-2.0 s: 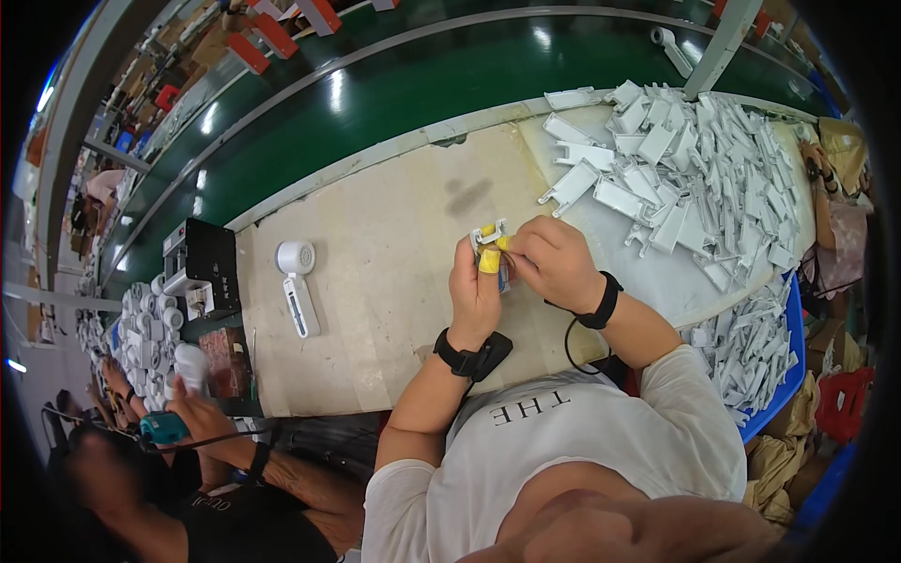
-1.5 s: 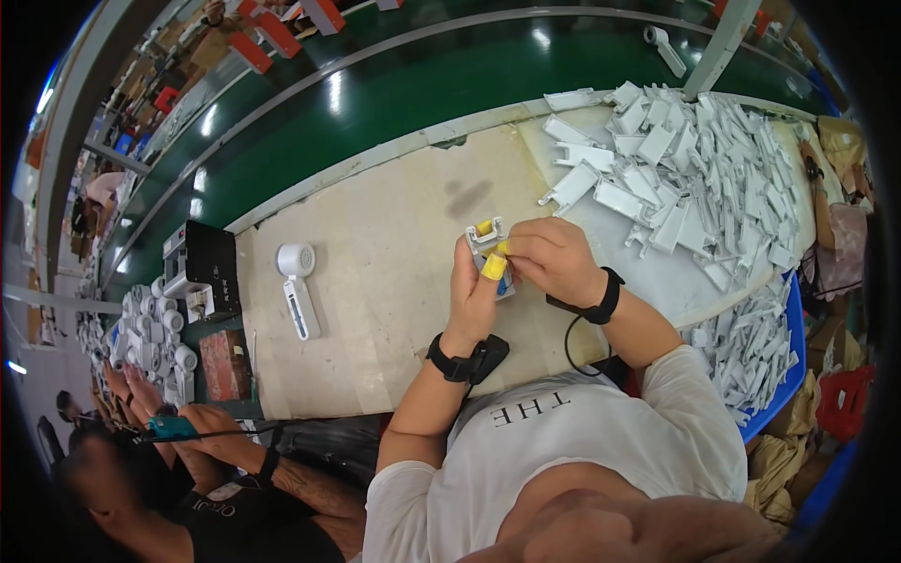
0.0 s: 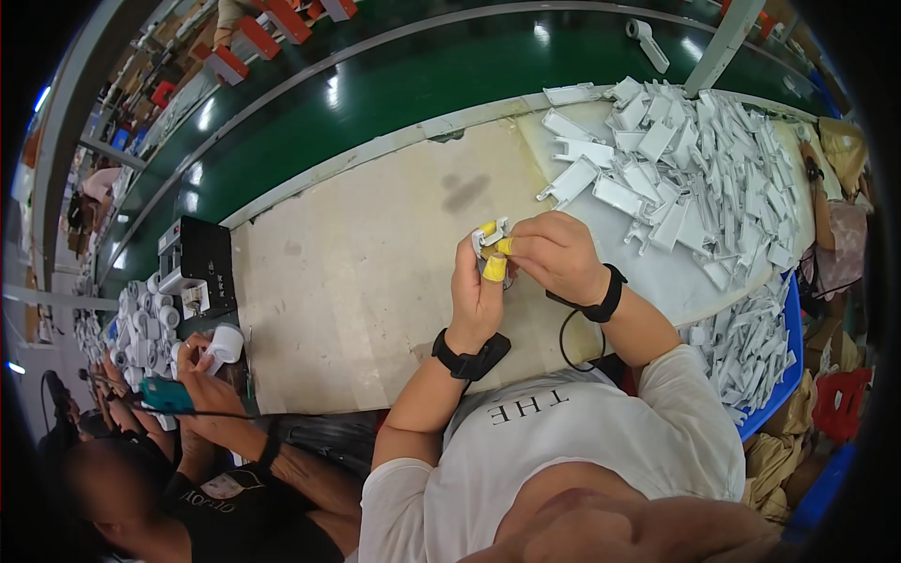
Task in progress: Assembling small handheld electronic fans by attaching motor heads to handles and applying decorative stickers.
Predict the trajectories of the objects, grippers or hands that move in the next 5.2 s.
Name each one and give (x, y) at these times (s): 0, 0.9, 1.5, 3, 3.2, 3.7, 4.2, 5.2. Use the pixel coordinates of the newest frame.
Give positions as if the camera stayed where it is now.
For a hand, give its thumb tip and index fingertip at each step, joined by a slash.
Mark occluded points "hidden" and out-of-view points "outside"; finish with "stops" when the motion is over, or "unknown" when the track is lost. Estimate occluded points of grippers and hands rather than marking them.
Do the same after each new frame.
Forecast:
white handheld fan: (493, 252) (492, 252) (500, 255) (513, 252) (521, 256) (475, 233) (446, 222) (430, 236)
white plastic handle cover: (587, 151) (587, 151) (587, 151) (587, 151) (587, 151) (580, 147) (543, 141) (489, 268)
left hand: (498, 256)/(494, 227) (495, 253)/(493, 228) (481, 246)/(497, 229) (519, 278)/(509, 255) (529, 279)/(519, 262) (465, 229)/(482, 215) (447, 227)/(452, 207) (441, 241)/(434, 212)
right hand: (515, 256)/(514, 247) (512, 258)/(514, 250) (508, 264)/(491, 213) (539, 253)/(498, 218) (541, 260)/(507, 224) (584, 163)/(576, 137) (538, 157)/(531, 127) (489, 273)/(472, 233)

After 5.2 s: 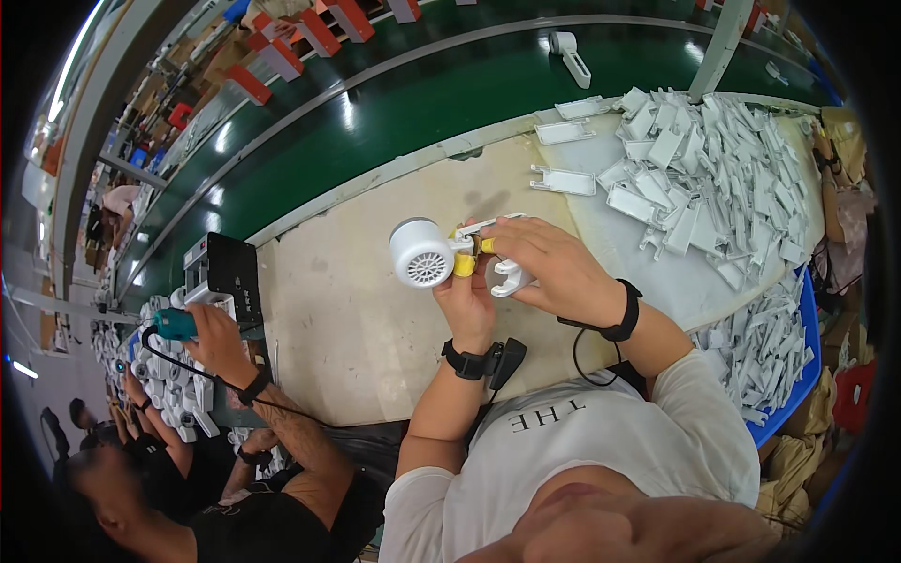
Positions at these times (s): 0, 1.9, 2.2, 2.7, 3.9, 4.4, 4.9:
white handheld fan: (455, 249) (436, 255) (416, 231) (314, 268) (320, 279) (563, 153) (563, 153)
white handheld fan: (570, 58) (570, 58) (570, 58) (516, 61) (361, 274) stops
white plastic handle cover: (512, 277) (484, 274) (466, 272) hidden hidden hidden hidden
left hand: (465, 254)/(458, 227) (443, 256)/(440, 233) (427, 256)/(417, 234) (336, 285)/(319, 283) (341, 282)/(302, 273) (520, 255)/(505, 213) (510, 265)/(494, 231)
right hand: (512, 283)/(495, 245) (506, 286)/(510, 269) (485, 293)/(498, 273) (501, 90)/(493, 77) (408, 323)/(390, 313) (810, 351)/(829, 334) (734, 231)/(722, 176)

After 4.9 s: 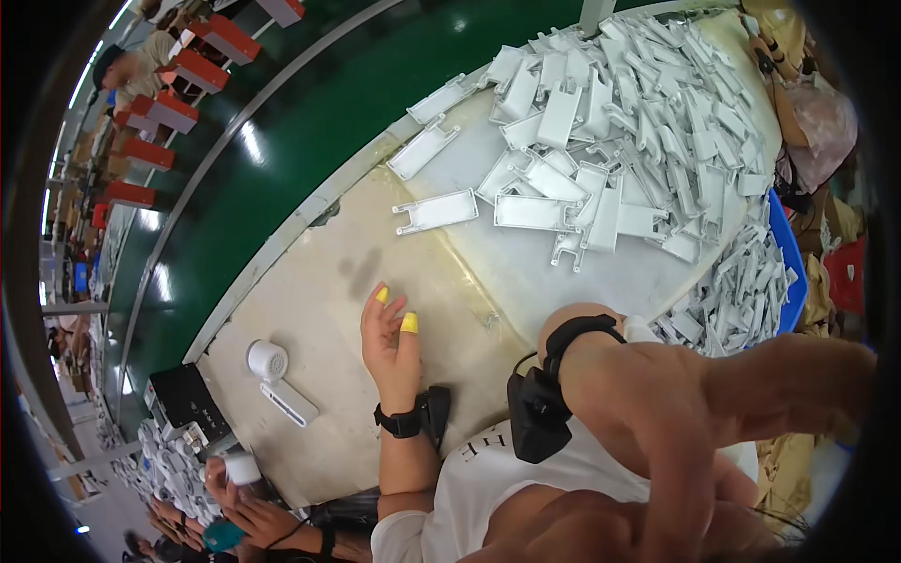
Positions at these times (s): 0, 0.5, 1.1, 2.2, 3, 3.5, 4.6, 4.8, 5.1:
right hand: outside/(487, 551) (536, 505)/(519, 437) (601, 515)/(605, 465) (374, 272)/(370, 264) (455, 352)/(440, 436) (611, 420)/(686, 506) (661, 384)/(670, 413) (699, 401)/(683, 401) (743, 377)/(714, 350)

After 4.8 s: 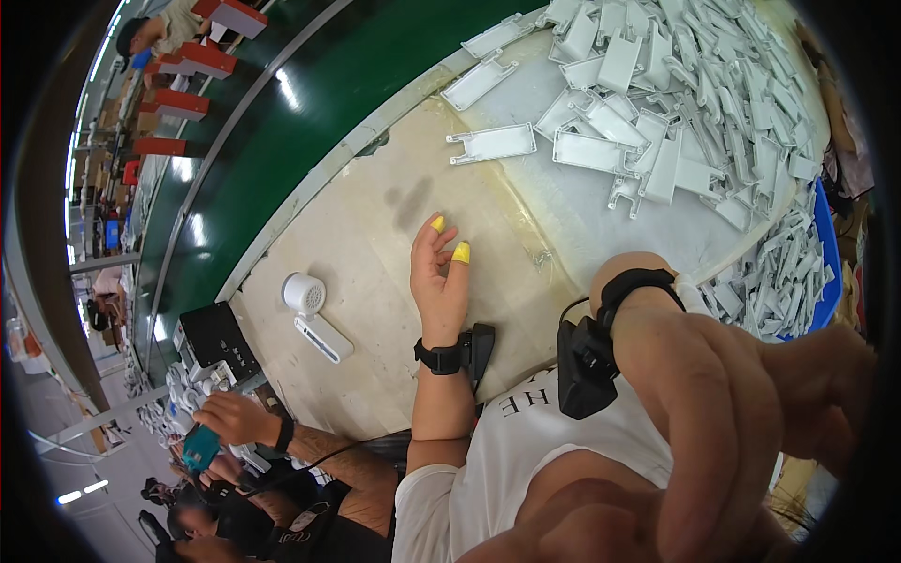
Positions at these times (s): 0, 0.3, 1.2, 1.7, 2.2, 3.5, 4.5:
white handheld fan: hidden hidden outside outside (401, 2) (421, 206) (427, 216)
left hand: (461, 250)/(440, 220) (461, 248)/(440, 216) (481, 234)/(443, 197) (476, 233)/(436, 197) (401, 194)/(415, 169) (405, 221)/(410, 206) (430, 241)/(414, 224)
right hand: (797, 340)/(780, 340) (817, 336)/(795, 299) outside outside (431, 16)/(432, 45) (455, 167)/(425, 160) (467, 225)/(417, 161)

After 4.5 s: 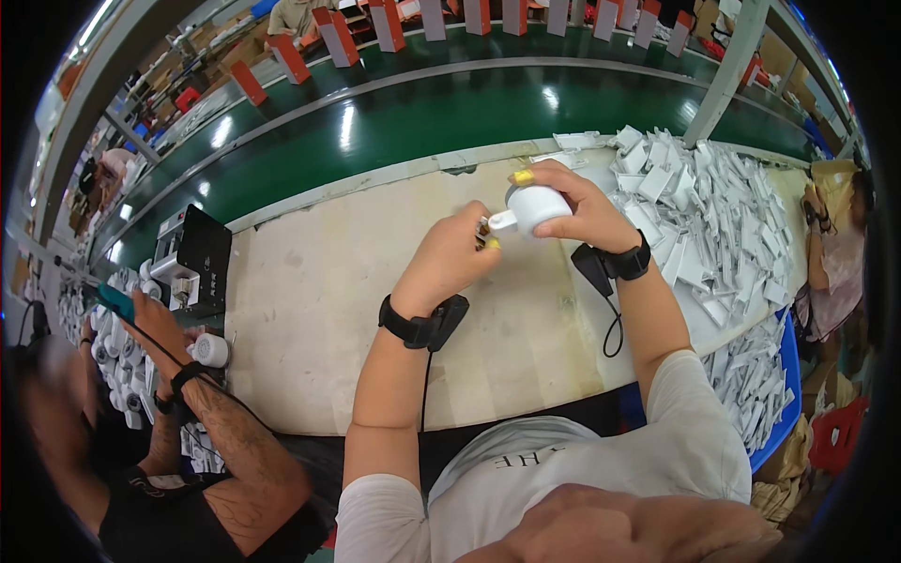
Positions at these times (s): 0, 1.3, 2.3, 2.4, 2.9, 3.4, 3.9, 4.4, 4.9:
white handheld fan: (504, 221) (528, 240) (469, 194) (471, 195) (447, 201) (445, 203) (370, 208) (397, 211) (502, 227)
white plastic handle cover: hidden hidden (538, 206) (543, 206) (524, 210) (502, 241) (501, 244) (500, 247) (499, 252)
left hand: (492, 246)/(483, 230) (522, 246)/(523, 247) (463, 196)/(471, 180) (466, 199)/(472, 181) (458, 201)/(451, 175) (456, 205)/(459, 168) (369, 224)/(354, 209) (343, 228)/(325, 206) (669, 448)/(701, 460)
right hand: (537, 235)/(522, 175) (549, 199)/(539, 174) (517, 225)/(512, 171) (516, 222)/(511, 171) (499, 222)/(506, 166) (527, 250)/(534, 237) (520, 258)/(517, 235) (505, 265)/(506, 239) (482, 297)/(486, 286)

